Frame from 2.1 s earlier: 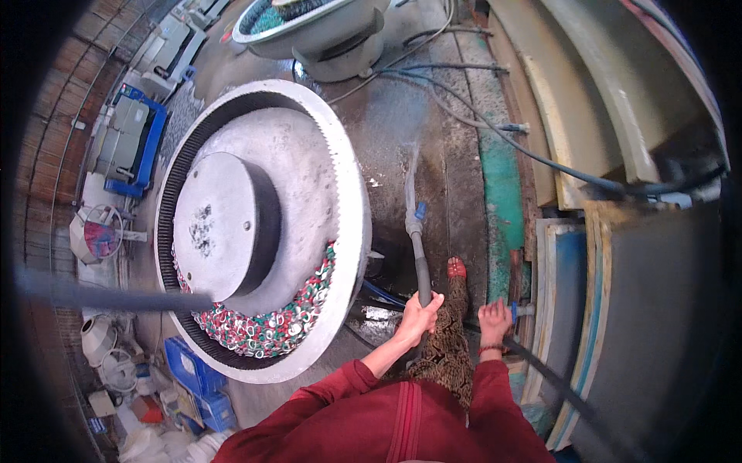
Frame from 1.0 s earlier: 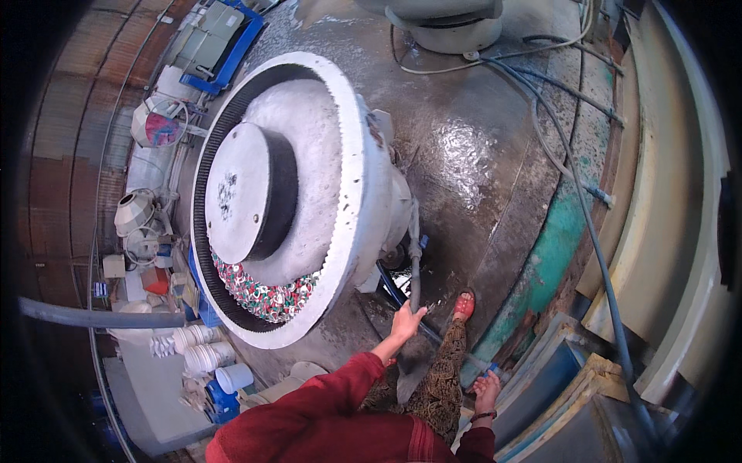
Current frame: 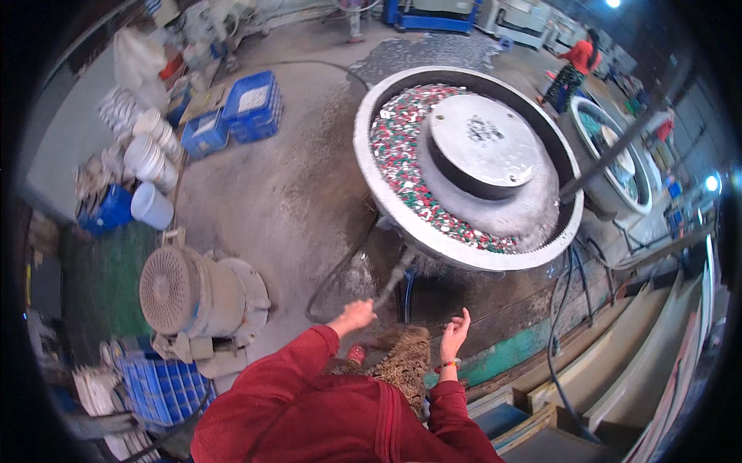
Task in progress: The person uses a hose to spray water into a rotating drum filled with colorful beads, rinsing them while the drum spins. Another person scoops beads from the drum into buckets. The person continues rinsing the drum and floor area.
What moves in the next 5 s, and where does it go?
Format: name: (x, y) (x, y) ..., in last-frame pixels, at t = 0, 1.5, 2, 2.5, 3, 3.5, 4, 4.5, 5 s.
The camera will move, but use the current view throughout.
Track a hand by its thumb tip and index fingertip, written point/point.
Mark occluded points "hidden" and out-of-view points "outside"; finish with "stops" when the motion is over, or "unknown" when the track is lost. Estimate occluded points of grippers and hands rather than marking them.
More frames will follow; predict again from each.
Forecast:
gray hose with blue valve nozzle: (387, 291) (298, 149) (304, 144) (277, 109) (279, 123) (276, 133) (254, 126) (261, 134) (271, 144)
left hand: (375, 316)/(368, 304) (298, 157)/(302, 157) (297, 157)/(305, 152) (277, 125)/(279, 125) (273, 145)/(276, 141) (255, 155)/(265, 150) (234, 140)/(243, 138) (237, 139)/(241, 138) (244, 167)/(250, 160)
right hand: (452, 324)/(462, 310) (349, 335)/(348, 332) (312, 279)/(314, 278) (302, 280)/(304, 281) (310, 273)/(314, 269) (290, 112)/(293, 108) (275, 110)/(279, 108) (290, 124)/(293, 126) (298, 128)/(309, 121)

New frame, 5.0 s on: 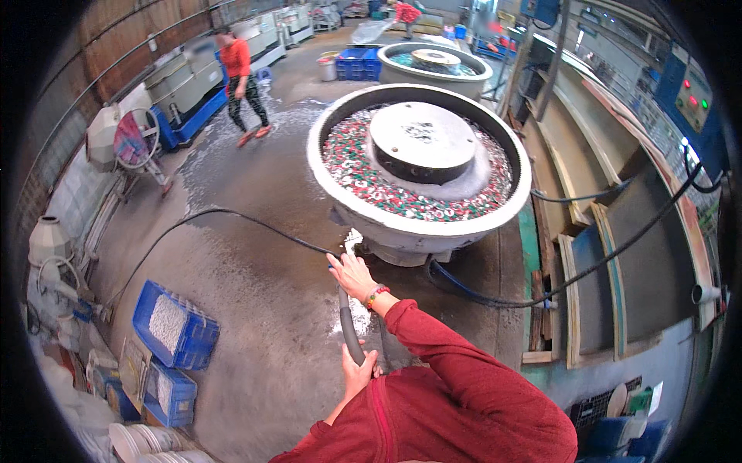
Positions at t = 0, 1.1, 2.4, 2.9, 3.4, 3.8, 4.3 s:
gray hose with blue valve nozzle: (345, 310) (459, 288) (461, 282) (457, 284) (458, 282) (453, 283) (452, 284)
left hand: (375, 352)/(362, 343) (468, 339)/(461, 333) (468, 331)/(463, 329) (467, 332)/(461, 329) (467, 330)/(461, 326) (462, 331)/(457, 327) (459, 332)/(454, 328)
right hand: (331, 272)/(331, 255) (460, 243)/(463, 226) (463, 236)/(465, 217) (458, 236)/(461, 215) (461, 234)/(465, 213) (456, 235)/(458, 215) unknown

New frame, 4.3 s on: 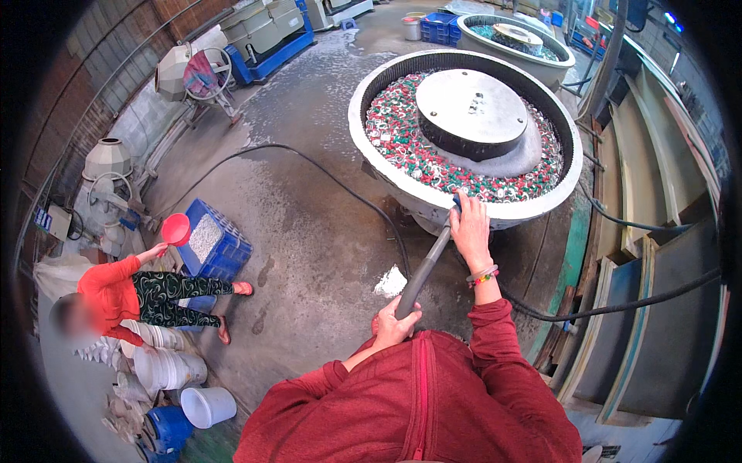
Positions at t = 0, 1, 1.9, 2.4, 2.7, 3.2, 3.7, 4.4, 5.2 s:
gray hose with blue valve nozzle: (430, 259) (426, 260) (422, 261) (422, 262) (469, 247) (504, 260) stops
left hand: (420, 312)/(416, 306) (415, 314)/(413, 307) (412, 314)/(408, 309) (414, 315)/(410, 309) (466, 312)/(461, 298) (488, 328)/(485, 310) (485, 325)/(481, 308) (491, 331)/(487, 315) (483, 328)/(484, 316)

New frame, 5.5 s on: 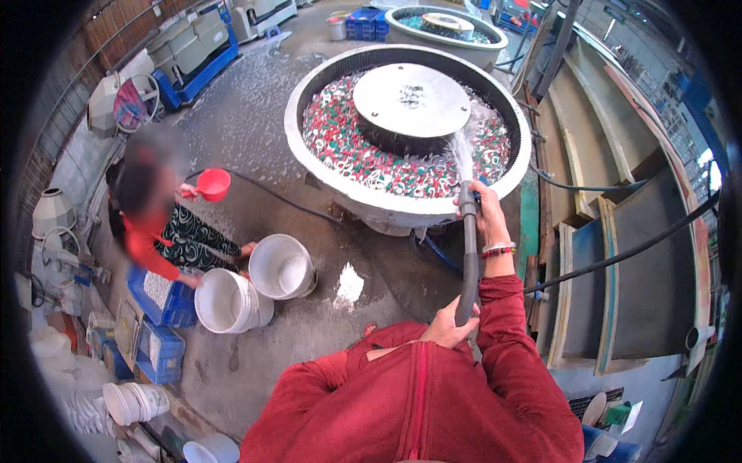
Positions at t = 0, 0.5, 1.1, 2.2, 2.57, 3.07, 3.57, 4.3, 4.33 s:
gray hose with blue valve nozzle: (471, 252) (507, 238) (521, 234) (504, 236) (500, 232) (491, 237) (474, 223) (502, 231) (501, 231)
left hand: (478, 320)/(476, 309) (521, 298)/(517, 289) (540, 289)/(536, 281) (520, 295)/(516, 286) (511, 294)/(508, 285) (500, 298)/(498, 290) (495, 285)/(491, 277) (515, 290)/(512, 281) (515, 288)/(512, 279)
right hand: (471, 183)/(465, 187) (503, 180)/(496, 183) (510, 176)/(503, 180) (497, 180)/(489, 184) (497, 174)/(490, 178) (492, 175)/(485, 178) (465, 159)/(459, 164) (498, 174)/(489, 178) (497, 174)/(489, 178)

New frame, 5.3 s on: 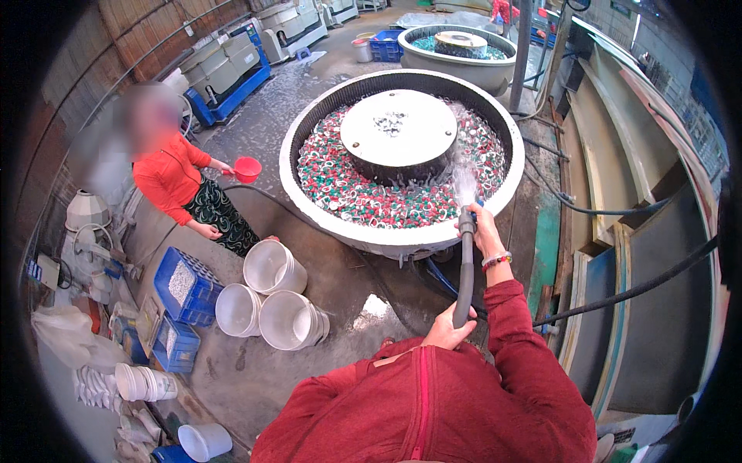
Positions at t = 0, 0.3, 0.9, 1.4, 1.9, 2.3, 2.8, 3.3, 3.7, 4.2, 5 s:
gray hose with blue valve nozzle: (467, 262) (468, 261) (460, 260) (461, 258) (456, 259) (423, 255) (419, 257) (427, 258) (442, 257) (465, 258) (480, 267)
left hand: (475, 322)/(472, 313) (476, 324)/(473, 314) (474, 321)/(469, 312) (467, 322)/(464, 312) (465, 320)/(462, 312) (447, 314)/(441, 306) (438, 316)/(434, 308) (443, 317)/(438, 308) (453, 318)/(449, 308) (470, 323)/(468, 313) (481, 331)/(480, 322)
right hand: (470, 204)/(465, 208) (470, 202)/(465, 205) (458, 203)/(454, 209) (463, 199)/(458, 203) (456, 198)/(451, 204) (427, 189)/(436, 178) (423, 214)/(416, 192) (420, 203)/(438, 200) (448, 198)/(452, 193) (507, 319)/(509, 320) (490, 344)/(489, 346)

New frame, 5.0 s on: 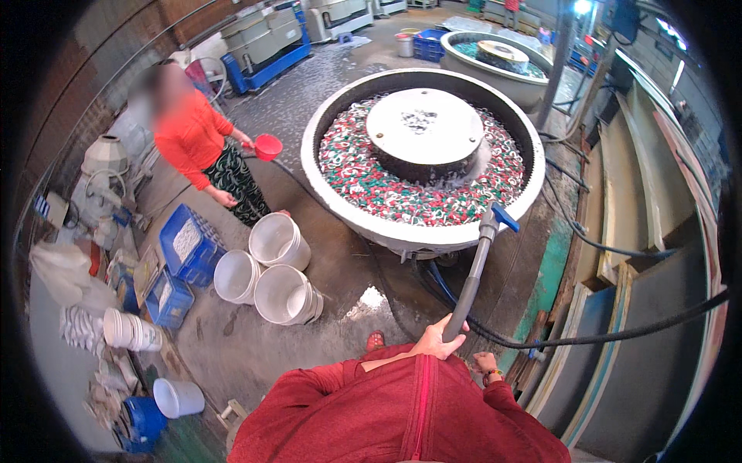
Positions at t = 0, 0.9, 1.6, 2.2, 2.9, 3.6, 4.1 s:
gray hose with blue valve nozzle: (474, 274) (484, 294) (415, 292) (357, 317) (360, 343) (343, 342) (345, 339)
left hand: (464, 338)/(464, 329) (468, 356)/(470, 348) (400, 353)/(402, 345) (336, 370)/(340, 362) (330, 389)/(336, 381) (319, 391)/(321, 385) (323, 386)/(324, 379)
right hand: (474, 356)/(473, 357) (474, 368)/(472, 370) (447, 366)/(446, 368) (411, 387)/(410, 388) (400, 401)/(399, 401) (391, 404)/(387, 399) (393, 400)/(391, 392)

